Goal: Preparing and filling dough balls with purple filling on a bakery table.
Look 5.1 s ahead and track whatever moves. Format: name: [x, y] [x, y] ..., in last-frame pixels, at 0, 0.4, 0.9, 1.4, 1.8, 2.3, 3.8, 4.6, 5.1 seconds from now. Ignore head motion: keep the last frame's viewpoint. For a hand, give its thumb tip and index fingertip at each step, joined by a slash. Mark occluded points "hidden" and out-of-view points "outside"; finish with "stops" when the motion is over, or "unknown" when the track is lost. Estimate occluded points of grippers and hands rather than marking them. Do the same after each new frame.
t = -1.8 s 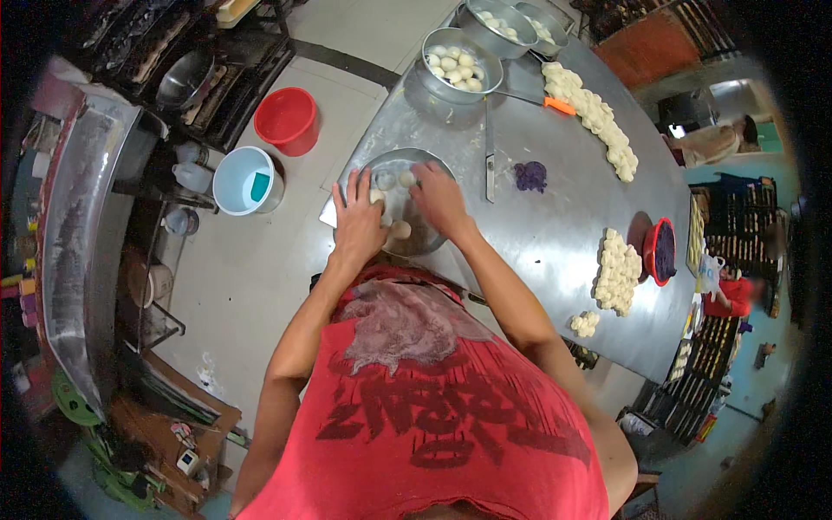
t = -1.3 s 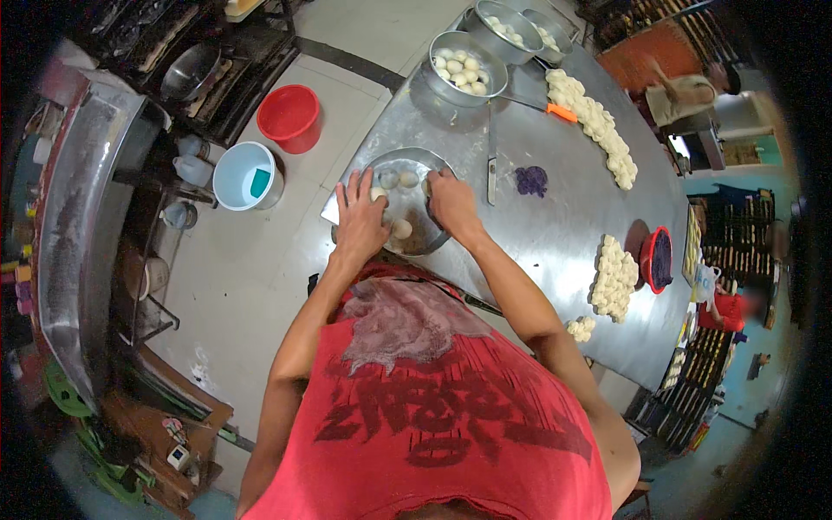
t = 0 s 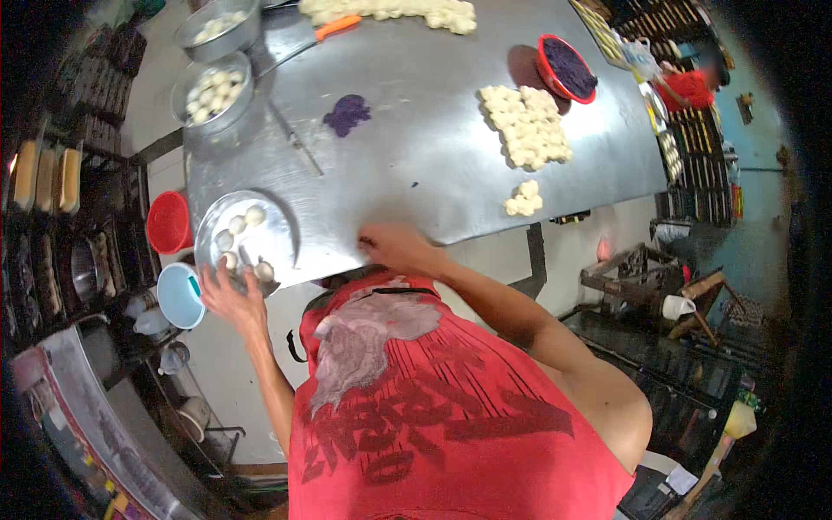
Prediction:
pale dough piece: hidden [506, 198] [351, 215] [359, 205] [394, 211] [418, 215] [404, 204] [370, 194] [370, 194]
pale dough piece: hidden hidden hidden hidden hidden hidden [471, 170] [410, 198] [363, 205]
dab of purple filling: hidden hidden hidden hidden [404, 203] [415, 216] hidden hidden hidden
left hand: [246, 269]/[223, 260] [403, 207]/[387, 186] [345, 217]/[344, 214] [363, 209]/[353, 202] [391, 212]/[385, 205] [413, 221]/[412, 207] [401, 210]/[392, 200] [397, 193]/[399, 190] [363, 197]/[355, 198]
right hand: [362, 247]/[366, 243] [505, 202]/[504, 190] [374, 129]/[367, 126] [395, 153]/[388, 146] [413, 206]/[404, 202] [415, 210]/[407, 207] [460, 175]/[458, 170] [407, 174]/[399, 168] [364, 121]/[356, 113]

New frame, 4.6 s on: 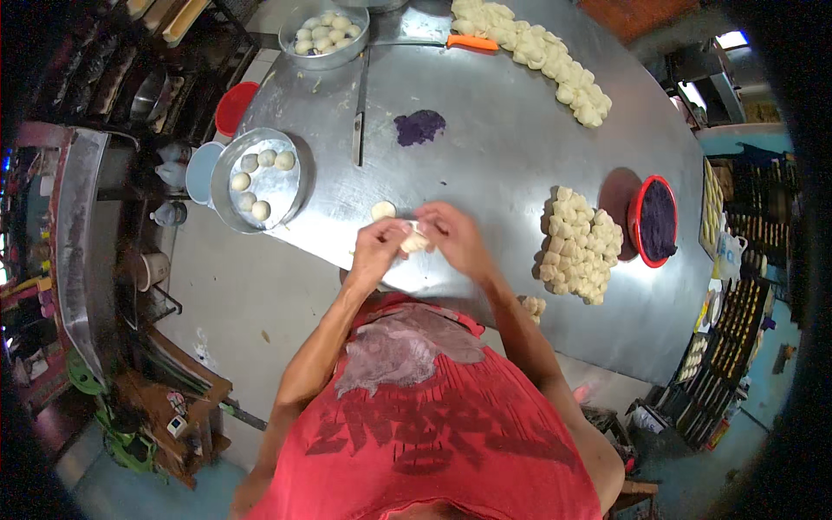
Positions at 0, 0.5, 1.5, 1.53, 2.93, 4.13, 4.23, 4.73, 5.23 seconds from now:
pale dough piece: [383, 211] [383, 211] [383, 211] [383, 211] [380, 212] hidden hidden hidden [400, 202]
pale dough piece: [415, 239] [373, 215] [408, 252] [412, 252] [414, 255] hidden hidden hidden [464, 207]
left hand: [407, 227]/[413, 225] [376, 210]/[372, 204] [404, 248]/[408, 233] [408, 250]/[412, 235] [378, 213]/[369, 204] [373, 222]/[379, 211] [384, 204]/[388, 194] [387, 218]/[392, 208] [403, 202]/[403, 193]
right hand: [427, 217]/[425, 206] [435, 142]/[434, 130] [419, 250]/[416, 239] [420, 250]/[417, 238] [415, 253]/[418, 237] [480, 225]/[479, 218] [471, 209]/[471, 201] [469, 217]/[471, 214] [466, 200]/[465, 193]

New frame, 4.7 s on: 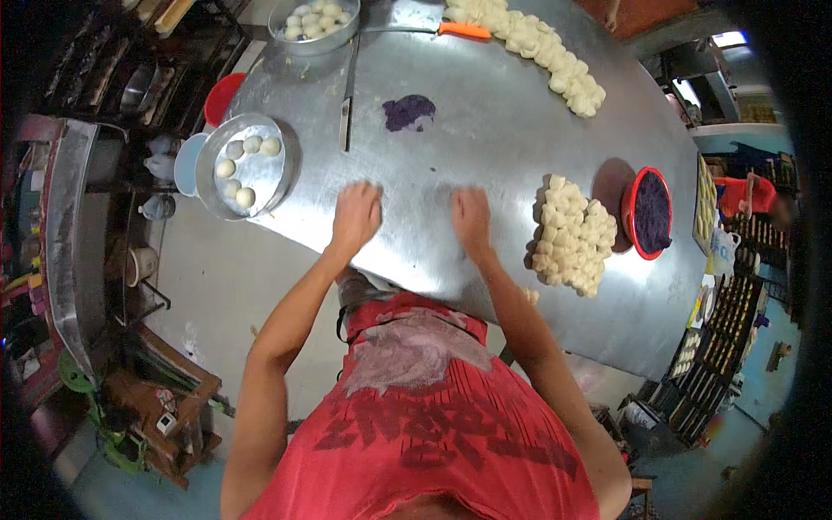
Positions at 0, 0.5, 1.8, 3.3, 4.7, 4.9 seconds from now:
pale dough piece: hidden [388, 189] [257, 198] stops
pale dough piece: hidden [455, 195] [281, 183] [268, 185] stops
pale dough piece: hidden hidden hidden [417, 239] [373, 227] [388, 232]
dab of purple filling: hidden hidden hidden hidden [421, 205] [396, 232]
left hand: [373, 206]/[379, 197] [390, 190]/[390, 180] [263, 210]/[263, 191] [423, 247]/[426, 227] [375, 229]/[368, 214] [391, 239]/[386, 224]
right hand: [458, 206]/[460, 203] [455, 188]/[454, 181] [289, 184]/[281, 175] [423, 242]/[423, 229] [434, 203]/[429, 195] [408, 232]/[405, 223]

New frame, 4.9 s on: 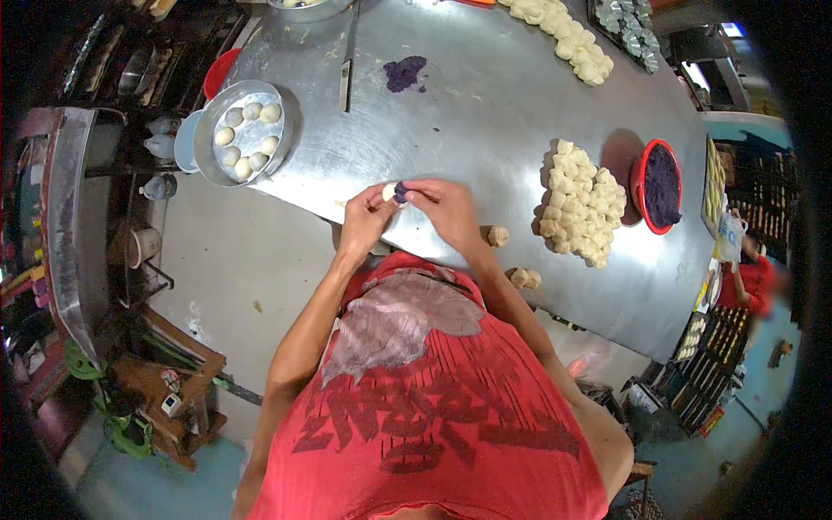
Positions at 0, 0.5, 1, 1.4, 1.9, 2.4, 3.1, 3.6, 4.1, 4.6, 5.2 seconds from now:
pale dough piece: [391, 192] [402, 209] [399, 207] [397, 201] [397, 203] [402, 206] [371, 170] stops
pale dough piece: [498, 237] [498, 237] [498, 237] [498, 237] [498, 237] [430, 220] [315, 196] [362, 184] [402, 201] [394, 205] [422, 198]
dab of purple filling: hidden hidden hidden hidden hidden hidden hidden [412, 103] [399, 200] hidden hidden
left hand: [395, 201]/[390, 185] [394, 208]/[401, 194] [391, 208]/[391, 189] [390, 199]/[392, 189] [393, 213]/[394, 195] [396, 203]/[392, 187] [317, 196]/[323, 192] [365, 191]/[360, 176] [389, 201]/[400, 186] [386, 207]/[391, 193] [412, 192]/[411, 188]
right hand: [413, 192]/[409, 183] [408, 211]/[403, 199] [407, 207]/[404, 197] [408, 203]/[404, 193] [410, 207]/[405, 195] [491, 227]/[499, 214] [419, 94]/[420, 82] [417, 110]/[415, 106] [407, 200]/[404, 191] [396, 209]/[390, 192] [430, 197]/[424, 190]

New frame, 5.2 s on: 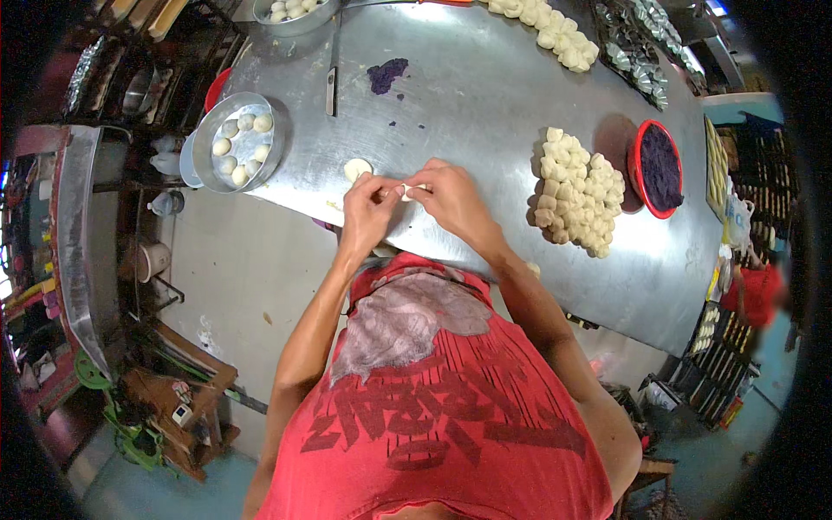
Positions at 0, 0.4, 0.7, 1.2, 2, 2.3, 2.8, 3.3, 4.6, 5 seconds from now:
pale dough piece: [358, 169] [358, 169] [358, 169] [359, 171] hidden hidden hidden hidden [269, 163] hidden
left hand: [398, 188]/[398, 185] [395, 201]/[397, 191] [403, 203]/[406, 193] [362, 179]/[353, 166] [348, 188]/[345, 176] [375, 196]/[377, 179] [373, 189]/[378, 176] [374, 174]/[377, 159] [273, 176]/[270, 160] [233, 148]/[235, 122]
right hand: [414, 191]/[408, 185] [428, 200]/[420, 194] [423, 233]/[416, 201] [399, 203]/[404, 188] [478, 183]/[475, 171] [442, 197]/[442, 192] [473, 191]/[472, 189] [475, 176]/[475, 170] [279, 145]/[275, 139] [281, 144]/[275, 136]

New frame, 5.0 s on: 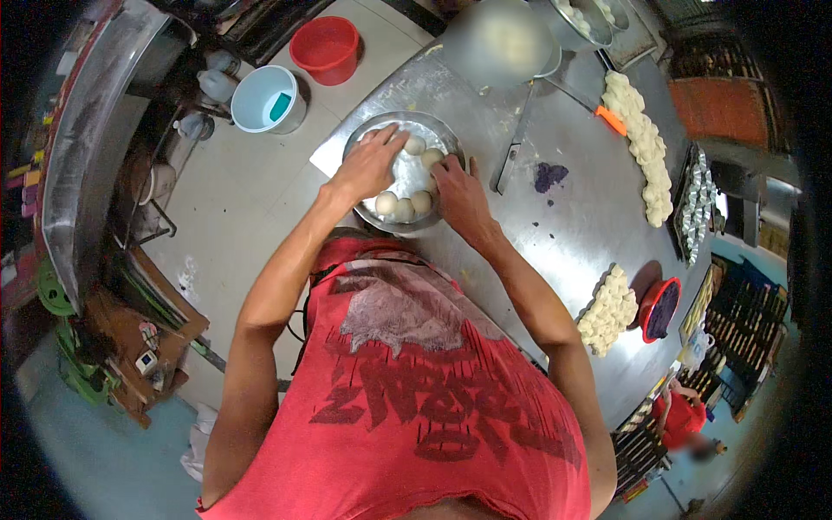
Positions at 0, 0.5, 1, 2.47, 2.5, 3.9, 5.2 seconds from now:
pale dough piece: hidden [473, 195] [505, 258] hidden hidden hidden hidden
pale dough piece: hidden hidden hidden hidden hidden [495, 242] [504, 271]
left hand: [386, 159]/[403, 131] [374, 175]/[391, 142] [379, 214]/[387, 187] [437, 195]/[426, 156] [453, 211]/[444, 173] [497, 243]/[495, 236] [497, 267]/[497, 261]
right hand: [440, 187]/[438, 174] [462, 187]/[464, 180] [502, 265]/[513, 244] [551, 339]/[564, 339] [553, 340]/[563, 341] [561, 191]/[559, 183] [513, 275]/[510, 268]

